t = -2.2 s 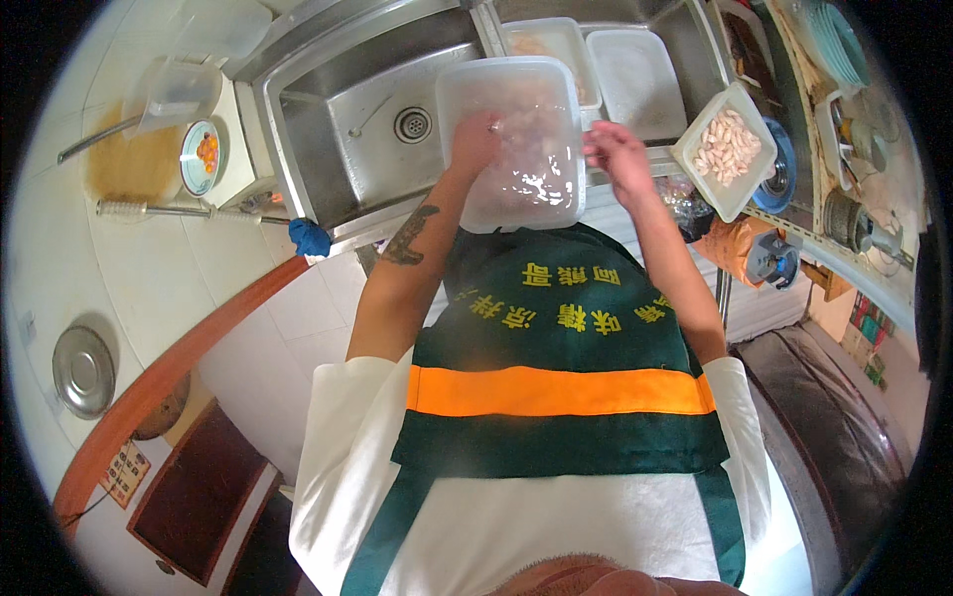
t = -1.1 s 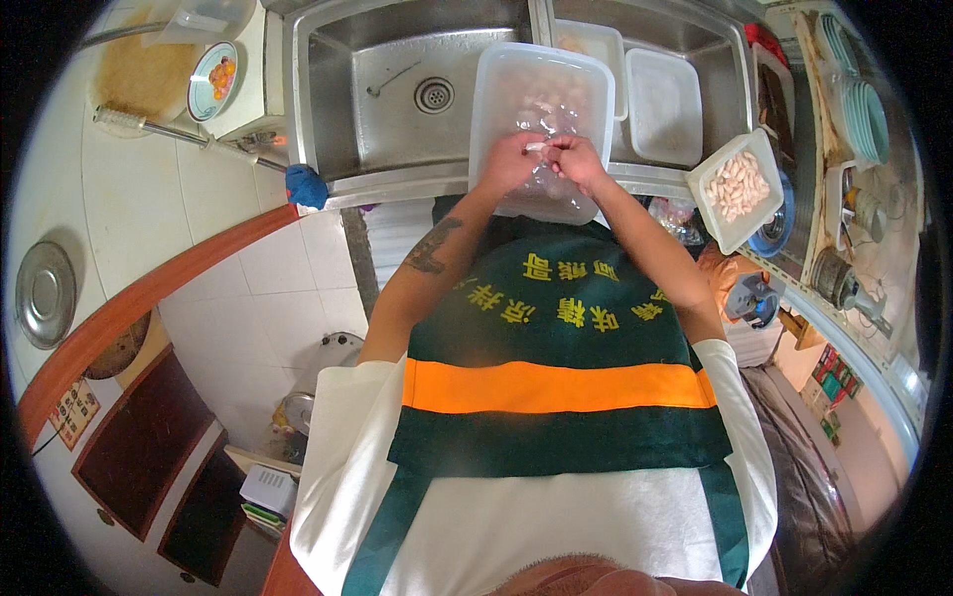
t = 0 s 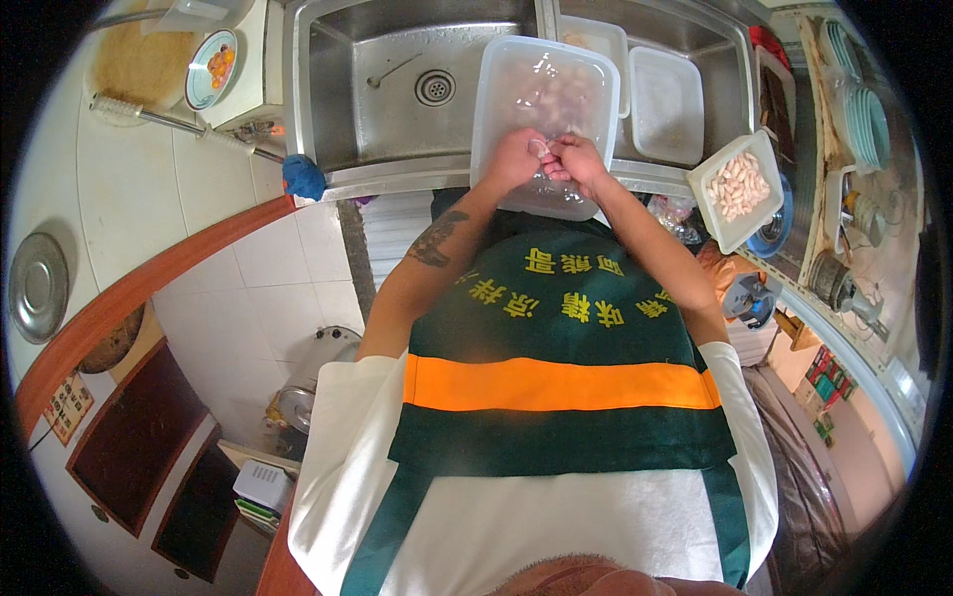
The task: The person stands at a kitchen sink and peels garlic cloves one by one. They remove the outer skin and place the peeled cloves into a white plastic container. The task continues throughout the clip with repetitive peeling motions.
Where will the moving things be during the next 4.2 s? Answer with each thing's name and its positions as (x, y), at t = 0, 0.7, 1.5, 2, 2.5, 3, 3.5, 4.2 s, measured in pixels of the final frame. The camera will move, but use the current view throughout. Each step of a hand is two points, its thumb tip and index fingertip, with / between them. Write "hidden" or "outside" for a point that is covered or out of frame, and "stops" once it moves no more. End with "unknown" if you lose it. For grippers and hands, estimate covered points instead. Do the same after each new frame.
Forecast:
garlic clove: (545, 148) (538, 144) (536, 141) (558, 130) hidden hidden hidden hidden
left hand: (540, 153)/(543, 141) (537, 145)/(538, 135) (529, 143)/(534, 131) (532, 129)/(533, 117) (550, 111)/(550, 98) (529, 142)/(526, 131) (535, 149)/(536, 143) (533, 141)/(535, 144)
right hand: (548, 145)/(544, 148) (550, 144)/(546, 139) (555, 145)/(547, 137) (573, 129)/(574, 132) (677, 145)/(664, 143) (535, 148)/(529, 141) (544, 149)/(541, 146) (548, 158)/(547, 156)

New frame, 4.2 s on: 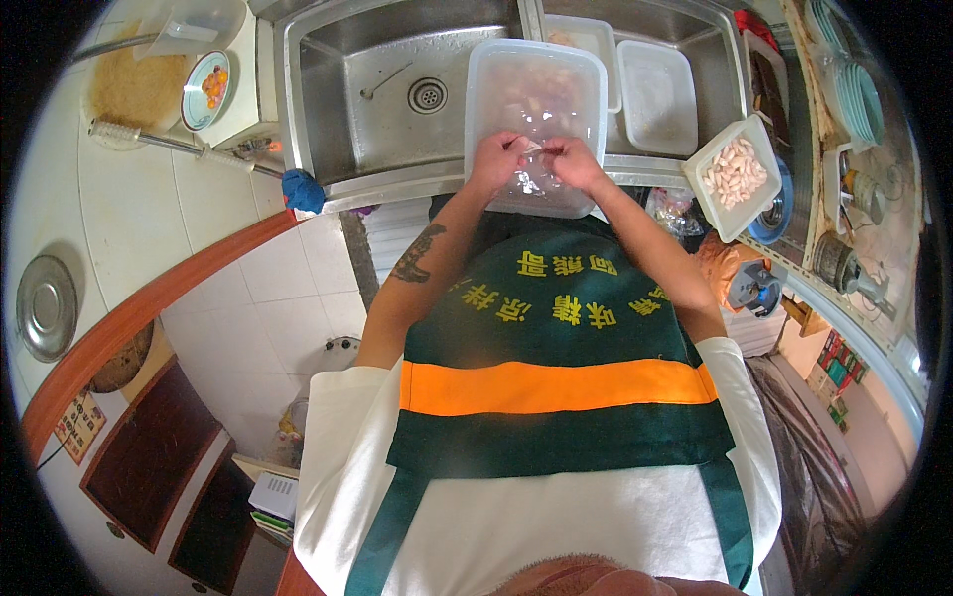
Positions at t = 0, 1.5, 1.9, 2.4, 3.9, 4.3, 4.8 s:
left hand: (526, 142)/(528, 144) (539, 156)/(542, 143) (532, 153)/(537, 140) (529, 158)/(530, 142) (531, 153)/(528, 138) (534, 146)/(532, 135) (536, 154)/(537, 148)

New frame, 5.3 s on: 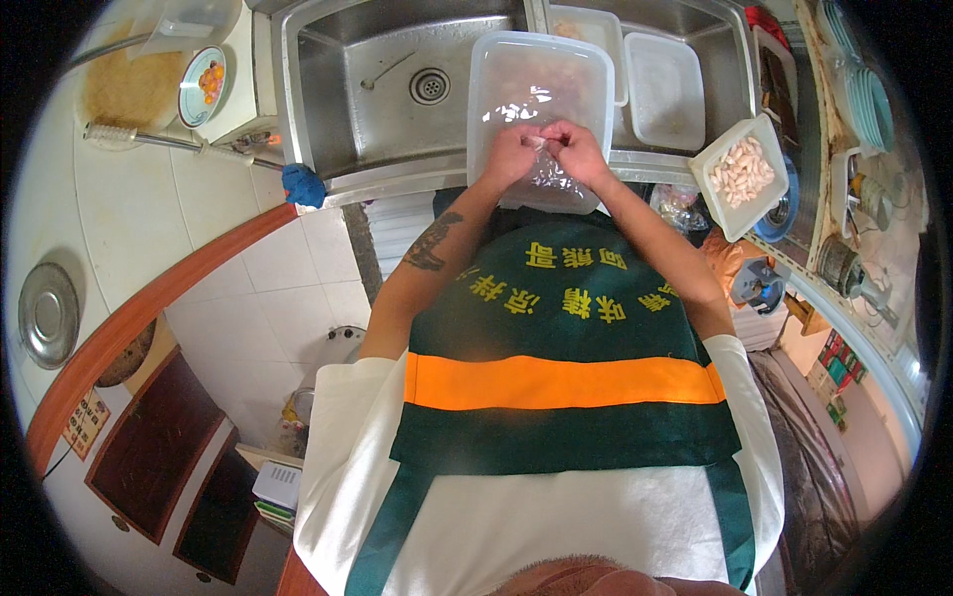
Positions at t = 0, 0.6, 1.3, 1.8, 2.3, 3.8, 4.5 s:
garlic clove: hidden hidden (527, 108) (524, 136) (536, 140) (545, 150) (547, 144)
left hand: (533, 145)/(539, 133) (541, 104)/(547, 95) (517, 110)/(521, 95) (527, 137)/(529, 127) (536, 145)/(540, 138) (541, 138)/(541, 147) (545, 155)/(546, 142)
right hand: (546, 142)/(542, 137) (737, 158)/(719, 156) (543, 125)/(539, 118) (544, 145)/(541, 142) (545, 142)/(540, 142) (549, 145)/(545, 148) (552, 143)/(548, 146)

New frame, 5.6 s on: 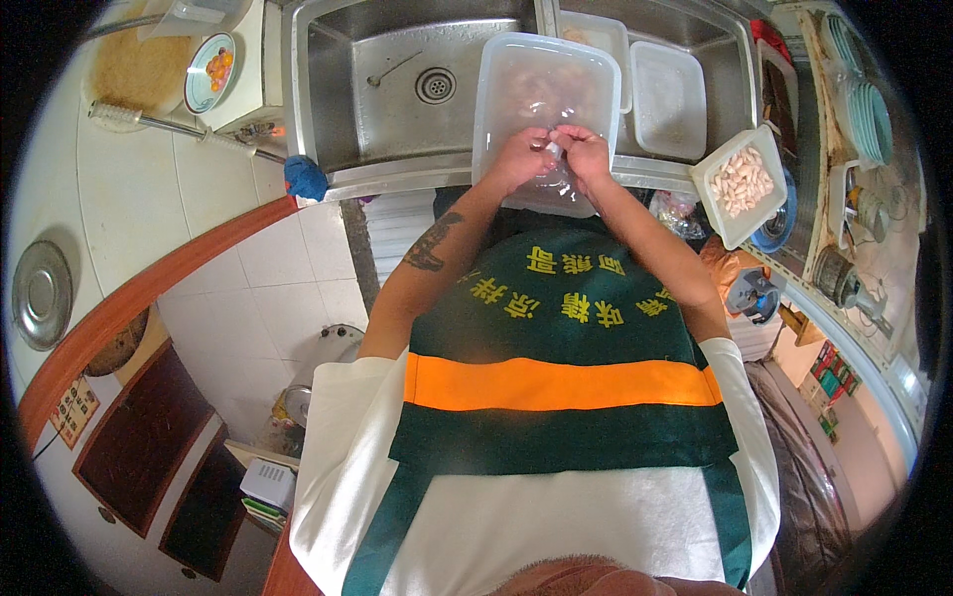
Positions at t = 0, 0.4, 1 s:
left hand: (555, 155)/(554, 139) (539, 147)/(543, 132) (532, 141)/(533, 140)

